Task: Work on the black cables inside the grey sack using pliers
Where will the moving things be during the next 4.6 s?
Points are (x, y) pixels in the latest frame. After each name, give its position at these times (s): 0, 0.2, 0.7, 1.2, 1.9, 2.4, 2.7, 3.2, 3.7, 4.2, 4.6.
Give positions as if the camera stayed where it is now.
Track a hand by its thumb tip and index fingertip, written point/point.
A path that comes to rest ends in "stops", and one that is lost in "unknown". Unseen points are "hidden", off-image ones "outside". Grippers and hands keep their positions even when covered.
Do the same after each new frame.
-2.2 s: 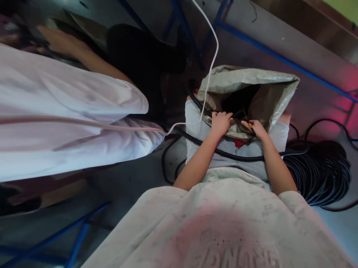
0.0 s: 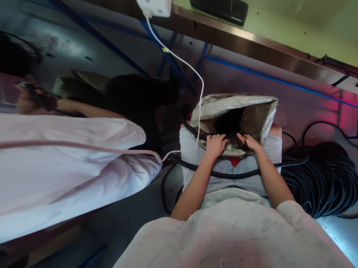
orange-handled pliers: (243, 137) (242, 137) (243, 136) (243, 134) (239, 131) (243, 134) (238, 133) (240, 133) (242, 136) (240, 133) (242, 135)
bunch of black cables: (205, 138) (204, 137) (205, 136) (205, 136) (204, 136) (207, 135) (203, 137) (199, 136) (203, 134) (198, 131) (196, 133)
left hand: (226, 140)/(226, 136) (227, 140)/(226, 136) (227, 139)/(226, 136) (227, 140)/(226, 137) (227, 139)/(226, 136) (229, 137)/(227, 135) (227, 138)/(225, 135) (222, 133)/(221, 127) (227, 132)/(227, 129) (224, 132)/(224, 129) (223, 127)/(220, 127)
right hand: (236, 134)/(240, 142) (236, 133)/(239, 142) (236, 132)/(240, 141) (236, 130)/(240, 140) (231, 128)/(236, 137) (236, 131)/(242, 140) (233, 131)/(238, 139) (233, 133)/(239, 139) (234, 136)/(238, 141) stops

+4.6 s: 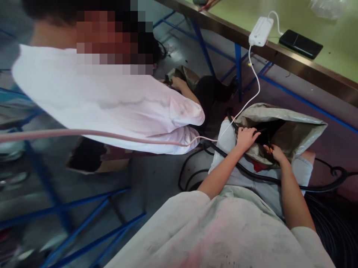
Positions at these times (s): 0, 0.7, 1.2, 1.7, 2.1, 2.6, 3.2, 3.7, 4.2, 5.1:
left hand: (260, 133)/(256, 132) (261, 136)/(255, 137) (256, 138)/(258, 133) stops

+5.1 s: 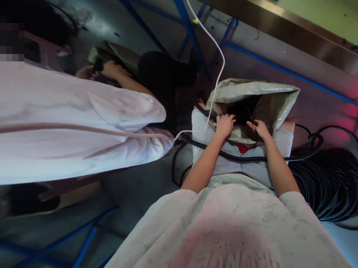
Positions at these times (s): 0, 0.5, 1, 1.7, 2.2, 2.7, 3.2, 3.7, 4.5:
right hand: (246, 122)/(252, 128) (243, 127)/(247, 130) (244, 126)/(245, 127) (241, 125)/(247, 131) (244, 118)/(244, 123) (248, 117)/(248, 119) (243, 126)/(246, 127) stops

